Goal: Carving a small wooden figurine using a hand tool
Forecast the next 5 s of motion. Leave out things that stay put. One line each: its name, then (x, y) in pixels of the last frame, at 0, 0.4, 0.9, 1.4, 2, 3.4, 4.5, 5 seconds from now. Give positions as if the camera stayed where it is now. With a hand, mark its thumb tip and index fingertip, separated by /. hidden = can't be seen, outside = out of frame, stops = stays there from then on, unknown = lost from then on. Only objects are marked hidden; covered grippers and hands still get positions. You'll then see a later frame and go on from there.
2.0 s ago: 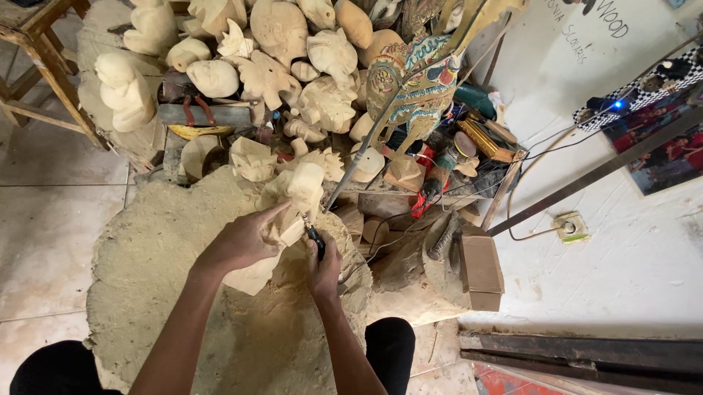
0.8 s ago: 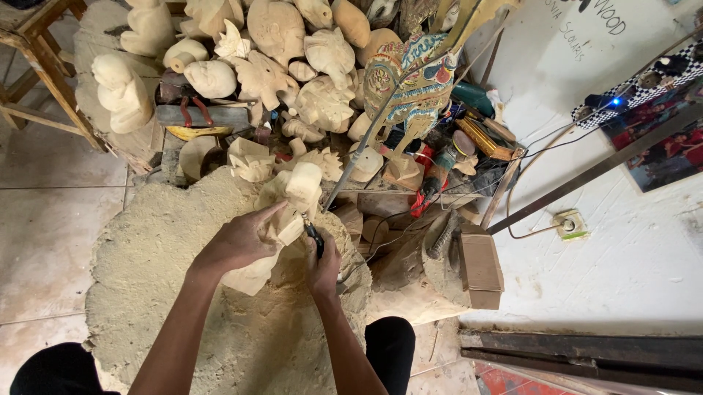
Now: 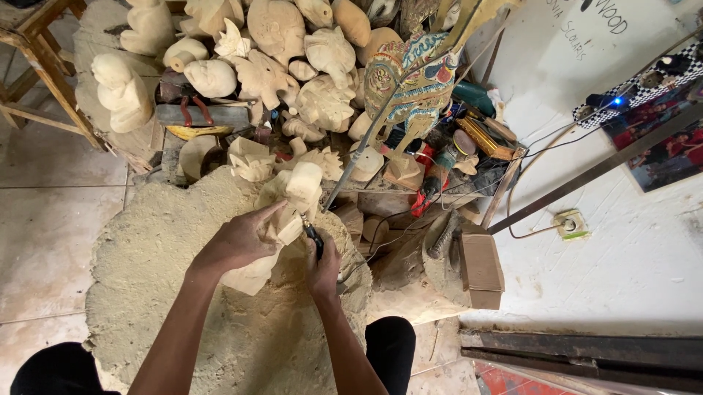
black rotary carving tool: (314, 237) (312, 237) (304, 245) (308, 242) (304, 247) stops
right hand: (308, 240)/(314, 232) (306, 242)/(312, 232) (298, 248)/(304, 239) (302, 246)/(306, 236) (294, 251)/(299, 240) (291, 255)/(297, 245) (299, 246)/(304, 237) (294, 248)/(299, 240)

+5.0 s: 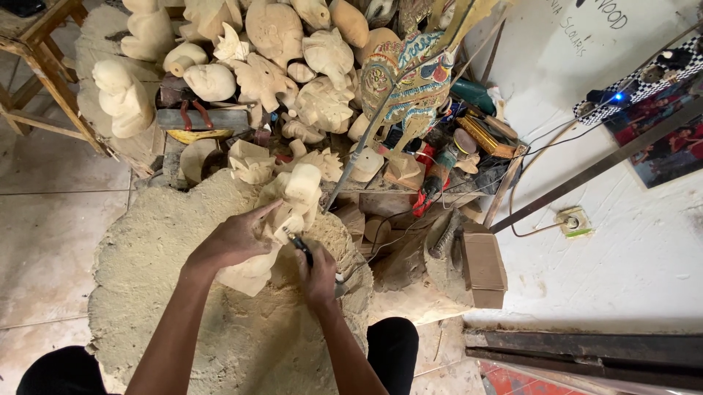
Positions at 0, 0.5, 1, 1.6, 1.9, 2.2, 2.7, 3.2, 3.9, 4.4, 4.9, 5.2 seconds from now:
black rotary carving tool: (302, 247) (300, 246) (300, 244) (309, 241) (307, 241) (307, 238) (306, 238) (305, 239) (301, 244) (300, 243) (306, 237) (310, 235)
left hand: (275, 250)/(284, 201) (267, 248)/(277, 198) (275, 256)/(264, 204) (275, 260)/(264, 198) (277, 259)/(271, 198) (273, 256)/(271, 197) (270, 257)/(265, 197) (273, 255)/(267, 196) (270, 256)/(268, 194) (273, 256)/(266, 196) (275, 256)/(272, 194) (275, 255)/(273, 199)
right hand: (294, 250)/(299, 241) (293, 251)/(296, 241) (292, 253)/(301, 241) (306, 244)/(305, 232) (304, 244)/(305, 233) (304, 245)/(304, 234) (303, 243)/(304, 232) (301, 242)/(303, 232) (297, 247)/(297, 237) (295, 247)/(296, 239) (302, 242)/(303, 232) (307, 237)/(307, 228)

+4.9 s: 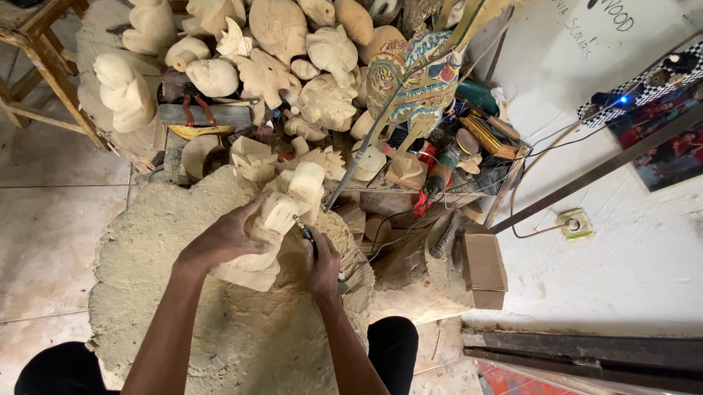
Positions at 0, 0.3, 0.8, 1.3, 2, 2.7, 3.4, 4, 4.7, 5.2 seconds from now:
rough pale wooden figurine: (259, 241) (263, 242) (266, 242) (266, 242) (267, 243) (270, 244) stops
left hand: (277, 254)/(275, 192) (278, 253)/(275, 197) (281, 256)/(277, 195) (280, 254)/(278, 196) (280, 254)/(280, 196) stops
right hand: (304, 241)/(305, 231) (309, 236)/(310, 226) (308, 237)/(309, 226) (306, 241)/(306, 229) (312, 237)/(313, 226) stops

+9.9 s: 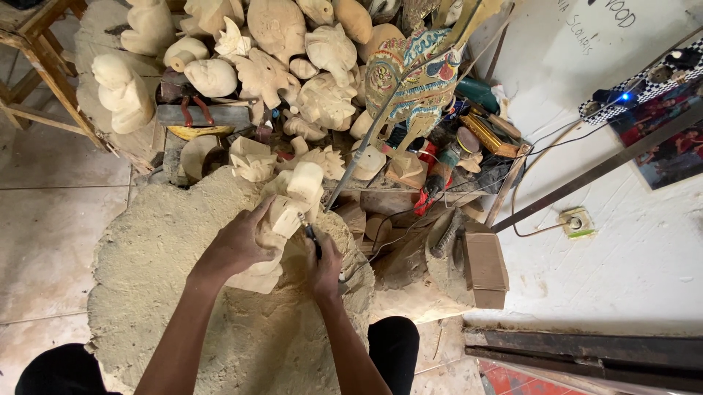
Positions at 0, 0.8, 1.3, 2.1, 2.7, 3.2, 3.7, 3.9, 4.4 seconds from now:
rough pale wooden figurine: (268, 244) (259, 253) (275, 234) stops
left hand: (277, 257)/(276, 197) (279, 263)/(265, 224) (298, 245)/(269, 211) (296, 239)/(268, 206) stops
right hand: (307, 239)/(309, 229) (313, 248)/(314, 239) (319, 247)/(313, 241) (302, 241)/(298, 236) (302, 240)/(300, 232) (298, 246)/(294, 238) (301, 241)/(299, 233) stops

